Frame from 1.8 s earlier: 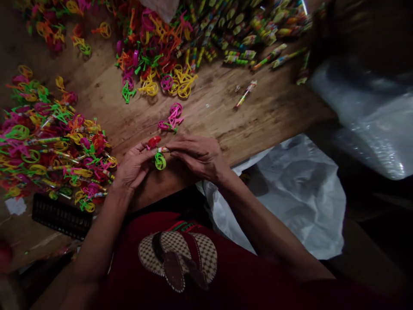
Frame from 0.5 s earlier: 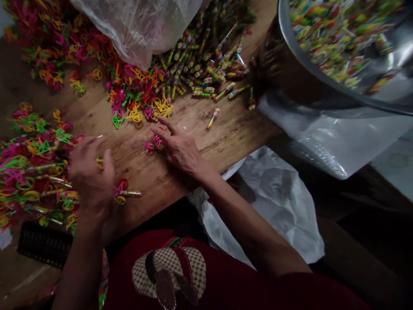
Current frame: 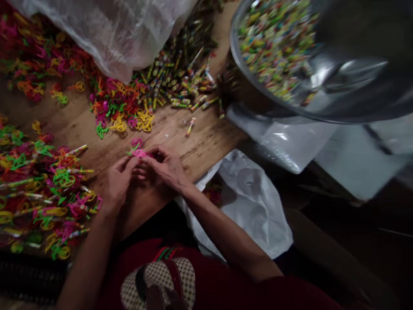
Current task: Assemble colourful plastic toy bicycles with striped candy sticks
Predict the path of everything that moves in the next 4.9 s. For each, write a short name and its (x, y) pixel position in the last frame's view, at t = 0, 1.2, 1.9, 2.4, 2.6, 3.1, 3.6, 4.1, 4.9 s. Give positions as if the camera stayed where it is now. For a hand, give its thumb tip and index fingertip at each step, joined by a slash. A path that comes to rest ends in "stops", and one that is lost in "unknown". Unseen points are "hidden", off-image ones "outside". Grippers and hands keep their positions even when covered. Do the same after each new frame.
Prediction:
pink toy bicycle: (137, 151) (135, 169) (145, 180) hidden hidden hidden hidden hidden hidden
striped candy stick: hidden (144, 167) (151, 178) hidden hidden hidden hidden hidden hidden
yellow toy bicycle: (118, 124) (118, 124) (118, 124) (118, 124) (118, 124) (115, 123) (122, 149) (135, 153) (136, 163)
left hand: (140, 158)/(137, 157) (138, 169)/(139, 167) (150, 180)/(147, 180) (74, 183)/(65, 179) (98, 147)/(101, 147) (110, 125)/(111, 122) (114, 149)/(115, 149) (135, 153)/(137, 151) (135, 163)/(138, 163)
right hand: (139, 156)/(142, 157) (148, 170)/(141, 166) (158, 181)/(146, 180) (146, 169)/(140, 164) (146, 170)/(139, 167) (186, 116)/(179, 113) (171, 112)/(169, 110) (142, 156)/(135, 151) (146, 164)/(143, 161)

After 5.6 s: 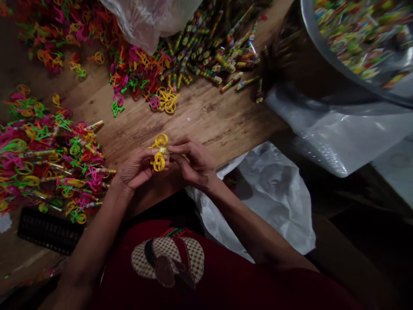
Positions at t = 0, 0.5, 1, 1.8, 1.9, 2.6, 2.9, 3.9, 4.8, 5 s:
yellow toy bicycle: (159, 152) (166, 161) outside hidden hidden hidden hidden hidden hidden hidden
pink toy bicycle piece: (155, 102) (155, 102) (155, 102) (167, 131) (178, 135) (147, 109) (143, 125) hidden hidden hidden
yellow toy bicycle: (168, 100) (168, 100) (168, 100) (168, 100) (168, 100) (168, 100) (162, 97) (221, 137) (164, 128) (158, 129)
striped candy stick: hidden hidden hidden hidden hidden hidden hidden hidden (223, 81) (177, 118)
left hand: (159, 153)/(159, 154) (169, 162)/(166, 163) (27, 143)/(28, 138) (170, 137)/(169, 127) (187, 140)/(185, 128) (151, 113)/(149, 106) (146, 127)/(145, 122) (239, 176)/(239, 178) (164, 128)/(168, 126) (157, 131)/(162, 130)
right hand: (171, 156)/(165, 155) (175, 164)/(166, 166) (173, 143)/(166, 142) (191, 113)/(181, 114) (185, 125)/(179, 119) (182, 106)/(185, 102) (168, 99)/(172, 99) (228, 132)/(222, 133) (226, 81)/(218, 83) (179, 122)/(176, 122)

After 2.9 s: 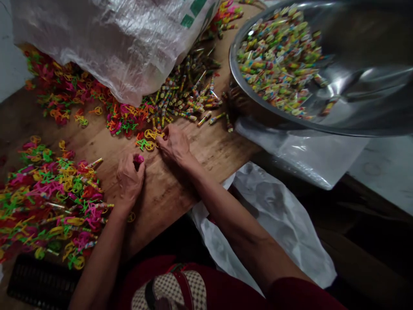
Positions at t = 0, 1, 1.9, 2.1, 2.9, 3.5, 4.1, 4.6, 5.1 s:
yellow toy bicycle: (152, 136) (206, 168) (155, 162) (151, 164) (159, 173) (165, 185) hidden hidden hidden
striped candy stick: hidden hidden (199, 121) (166, 153) (167, 172) (171, 185) hidden hidden hidden
left hand: (141, 162)/(140, 158) (228, 203)/(230, 204) (156, 163)/(159, 160) (150, 165)/(154, 164) (162, 173)/(162, 173) (167, 182)/(168, 183) unknown
right hand: (158, 137)/(161, 136) (211, 162)/(207, 163) (201, 122)/(196, 122) (167, 157)/(166, 157) (167, 173)/(166, 178) (172, 188)/(166, 187) (164, 166)/(162, 169) (190, 135)/(188, 138) (198, 119)/(195, 121)

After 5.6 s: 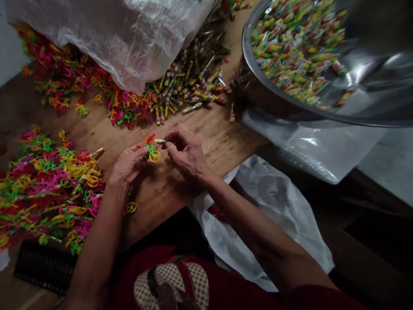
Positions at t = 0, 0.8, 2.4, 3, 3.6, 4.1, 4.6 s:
green toy bicycle with red and yellow wheels: (152, 148) (157, 158) hidden hidden hidden hidden hidden
striped candy stick: (161, 142) (165, 154) hidden hidden hidden hidden hidden
green and pink toy bicycle piece: hidden hidden hidden (124, 116) (149, 152) (159, 152) (154, 150)
orange and pink toy bicycle: hidden hidden hidden hidden (147, 144) (160, 142) (160, 142)
striped candy stick: hidden hidden hidden (189, 104) (176, 139) (184, 146) (190, 153)
left hand: (153, 148)/(150, 145) (164, 156)/(158, 158) (96, 139)/(93, 130) (124, 118)/(121, 120) (140, 138)/(141, 134) (145, 144)/(143, 142) (155, 157)/(150, 155)
right hand: (168, 143)/(163, 144) (162, 155)/(160, 154) (161, 158)/(158, 161) (197, 110)/(190, 108) (174, 140)/(179, 144) (184, 147)/(180, 151) (191, 144)/(190, 154)

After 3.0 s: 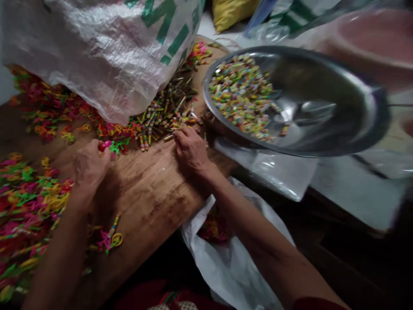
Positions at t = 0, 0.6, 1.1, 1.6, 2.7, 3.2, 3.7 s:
green and pink toy bicycle piece: (111, 147) (136, 179) (145, 179) (140, 178) (221, 246) hidden hidden
orange and pink toy bicycle: hidden (134, 171) (145, 170) (145, 170) (145, 170) (145, 185) (144, 180)
striped candy stick: (170, 136) (160, 168) (167, 174) (173, 181) (186, 175) (180, 174) (163, 185)
left hand: (111, 149)/(108, 151) (126, 166)/(128, 161) (131, 172)/(129, 170) (141, 185)/(136, 183) (222, 262)/(225, 257) (137, 192)/(143, 178) (148, 182)/(146, 182)
right hand: (177, 141)/(172, 139) (157, 169)/(162, 172) (167, 175)/(164, 178) (173, 172)/(173, 181) (187, 169)/(189, 174) (179, 170)/(177, 176) (164, 188)/(158, 185)

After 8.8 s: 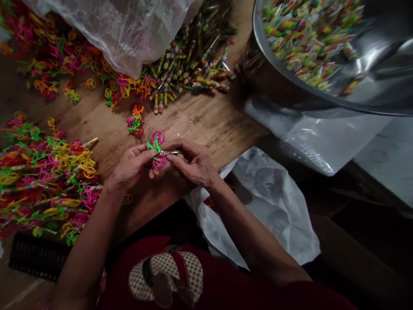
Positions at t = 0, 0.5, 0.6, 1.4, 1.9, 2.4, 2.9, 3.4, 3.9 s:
green toy bicycle with pink wheels: (157, 151) (159, 156) (159, 158) (69, 161) outside stops
striped candy stick: (170, 153) (171, 160) (171, 161) hidden hidden hidden hidden hidden hidden
red, orange and green toy bicycle: (136, 121) (136, 121) (136, 121) (136, 121) (139, 117) (138, 135) (142, 138) (141, 134) (145, 148)
left hand: (167, 154)/(161, 154) (167, 160)/(163, 160) (169, 162)/(164, 162) unknown
right hand: (165, 155)/(162, 154) (168, 163)/(160, 161) (168, 165)/(161, 163) (175, 152)/(167, 153) (178, 143)/(171, 144) (155, 108)/(151, 109) (156, 123)/(151, 123) (155, 135)/(143, 131) (155, 140)/(144, 134)

